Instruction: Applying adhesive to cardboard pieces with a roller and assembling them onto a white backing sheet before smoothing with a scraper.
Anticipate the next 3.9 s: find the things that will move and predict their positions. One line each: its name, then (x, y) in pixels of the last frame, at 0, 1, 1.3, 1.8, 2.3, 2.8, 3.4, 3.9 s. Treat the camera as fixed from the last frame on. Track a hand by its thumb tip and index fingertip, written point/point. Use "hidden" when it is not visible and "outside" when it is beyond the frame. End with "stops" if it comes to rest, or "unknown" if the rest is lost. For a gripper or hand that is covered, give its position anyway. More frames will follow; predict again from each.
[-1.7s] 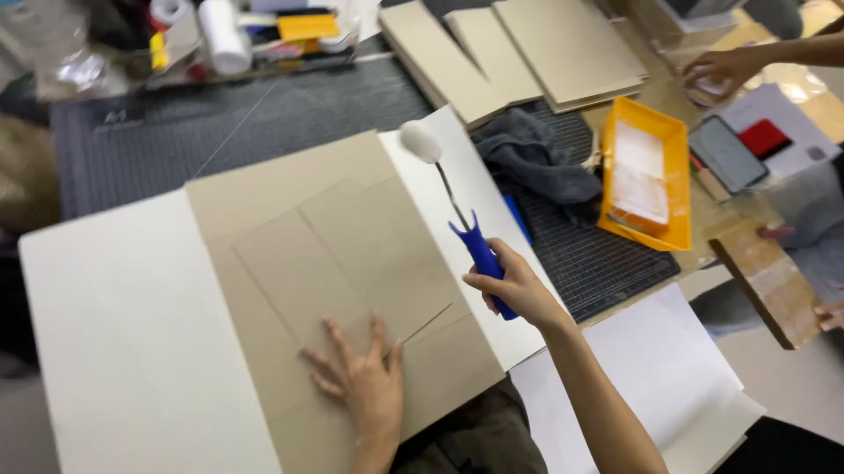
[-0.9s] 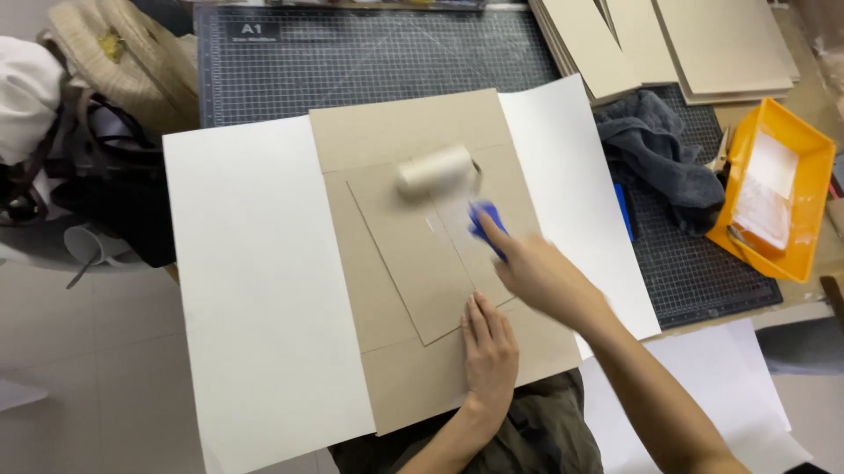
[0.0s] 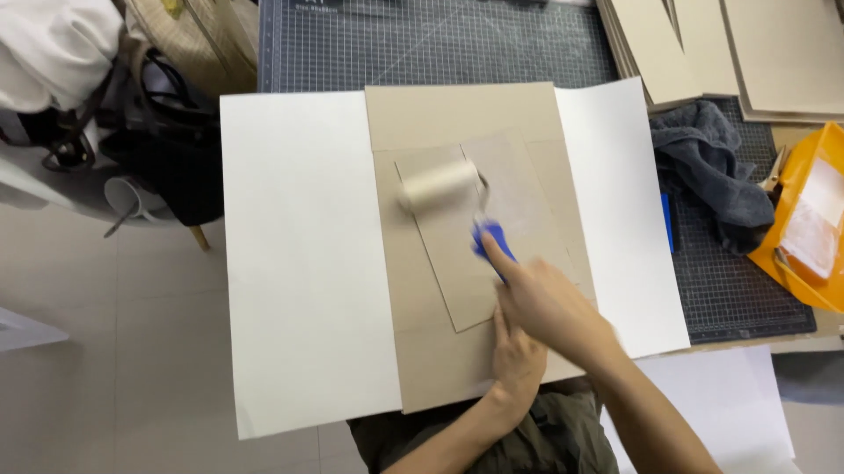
paint roller with blue handle: (488, 234) (593, 335) (601, 340) (602, 341) (603, 335) (561, 190) (581, 242) (624, 367)
narrow cardboard strip: (517, 211) (518, 206) (520, 211) (517, 210) (518, 210) (535, 216) (535, 216) (522, 215)
narrow cardboard strip: (458, 240) (462, 251) (466, 254) (439, 211) (439, 208) (476, 223) (476, 223) (469, 254)
left hand: (537, 318)/(540, 292) (473, 188)/(484, 195) (473, 189)/(486, 194) (475, 194)/(488, 199) (486, 191)/(485, 193) (509, 282)/(517, 262) (495, 270)/(507, 252) (465, 172)/(472, 188)
right hand: (505, 285)/(477, 234) (612, 399)/(594, 336) (611, 396)/(599, 343) (609, 393)/(603, 345) (611, 382)/(604, 338) (570, 235)/(557, 191) (593, 293)/(575, 240) (646, 440)/(628, 370)

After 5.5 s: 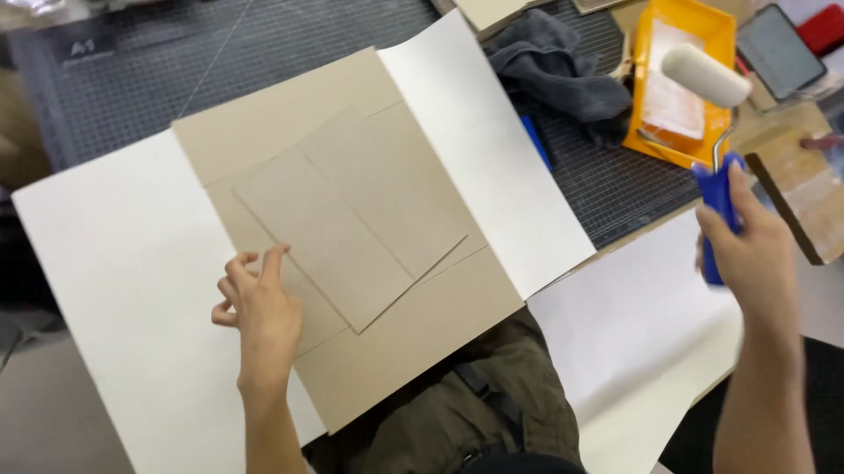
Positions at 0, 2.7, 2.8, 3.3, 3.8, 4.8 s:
paint roller with blue handle: (715, 176) (694, 158) stops
narrow cardboard strip: (384, 192) (380, 218) (380, 222) (393, 220) (384, 230) (431, 261)
left hand: (267, 317)/(292, 253) (324, 277)/(291, 283) unknown
right hand: (699, 211)/(726, 165) (408, 188)/(403, 201) (408, 187)/(406, 203) (431, 205)/(431, 221) (457, 208)/(439, 198) (480, 293)/(462, 243)

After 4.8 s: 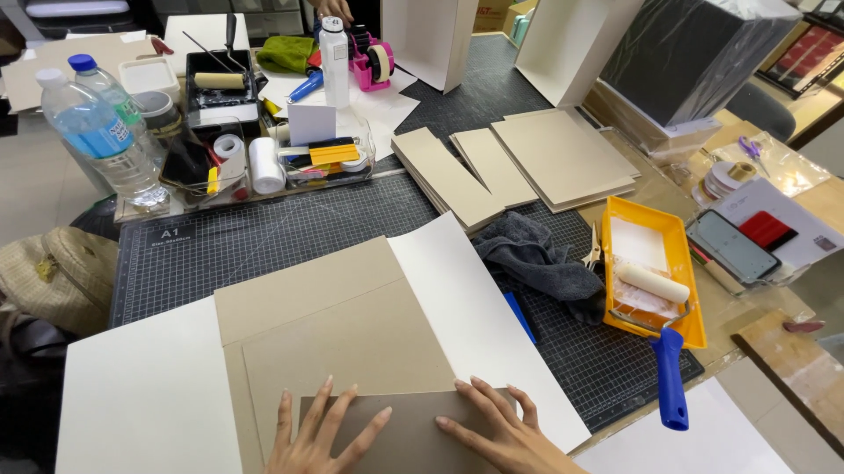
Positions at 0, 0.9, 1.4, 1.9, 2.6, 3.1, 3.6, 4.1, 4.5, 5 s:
narrow cardboard strip: (409, 435) (459, 323) (457, 325) (454, 323) (458, 332) (457, 334) (455, 331) (459, 325) (465, 334) (465, 332)
left hand: outside/(386, 407) (392, 307)/(390, 280) (399, 310)/(411, 288) (398, 311)/(410, 289) (392, 316)/(409, 286) (391, 312)/(407, 286) (391, 311)/(407, 286) (394, 316)/(409, 286) (403, 311)/(413, 294) (451, 299)/(463, 288)
right hand: outside/(437, 419) (451, 378)/(477, 339) (454, 387)/(477, 344) (452, 388)/(476, 344) (463, 395)/(477, 350) (467, 399)/(473, 349) (469, 402)/(468, 357) (472, 401)/(468, 359) (485, 412)/(443, 333) (485, 413)/(448, 344)

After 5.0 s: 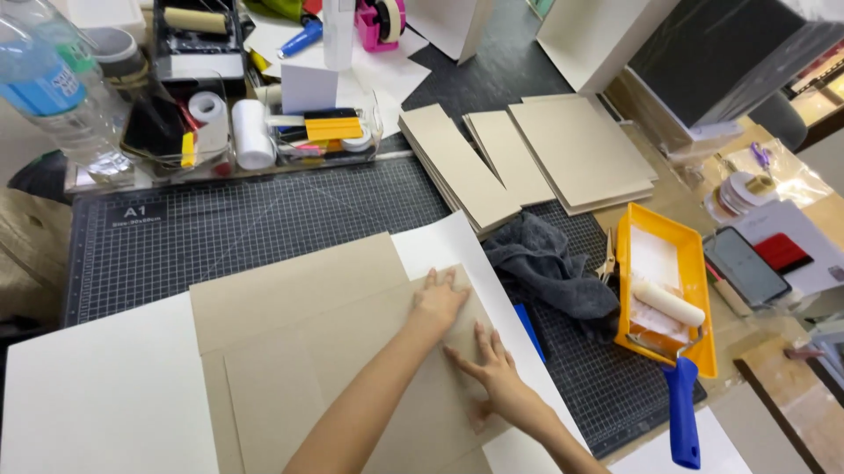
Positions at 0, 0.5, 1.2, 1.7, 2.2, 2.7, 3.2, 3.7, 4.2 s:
left hand: (456, 303)/(468, 290) (447, 319)/(473, 284) (451, 319)/(472, 282) (448, 331)/(472, 282) (448, 326)/(472, 284) stops

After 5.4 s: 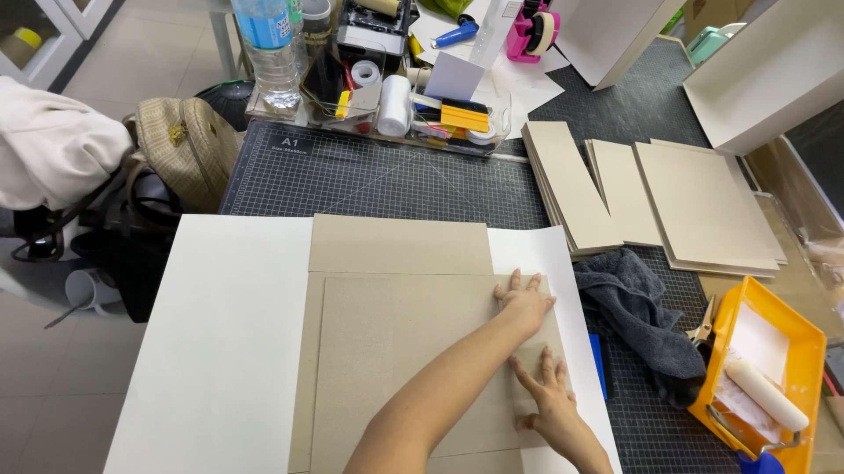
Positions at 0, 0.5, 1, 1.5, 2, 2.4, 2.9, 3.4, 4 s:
left hand: (523, 325)/(553, 299) (523, 326)/(553, 298) (519, 333)/(554, 298) (528, 318)/(537, 308) (453, 390)/(463, 353) (283, 416)/(271, 386) (296, 418)/(292, 391) (307, 406)/(319, 397) (310, 426)/(367, 432)
right hand: (525, 427)/(511, 358) (524, 426)/(510, 357) (525, 424)/(510, 358) (529, 421)/(512, 353) (529, 419)/(512, 354) (437, 375)/(446, 337) (405, 379)/(422, 342) (355, 399)/(407, 347) (369, 455)/(404, 340)

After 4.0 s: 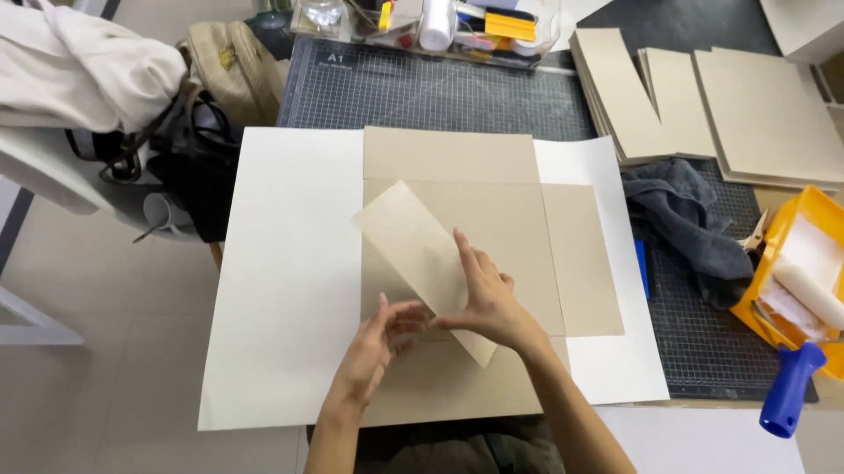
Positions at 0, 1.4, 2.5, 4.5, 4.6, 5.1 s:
narrow cardboard strip: (427, 266) (445, 354) (391, 335) (381, 304) stops
left hand: (381, 297)/(428, 308) (432, 348)/(461, 361) (366, 336)/(419, 327) (337, 340)/(411, 329) (338, 339)/(406, 323) (340, 339)/(400, 318)
right hand: (431, 326)/(459, 231) (481, 334)/(437, 366) (421, 259)/(391, 225) (448, 212)/(467, 237) stops

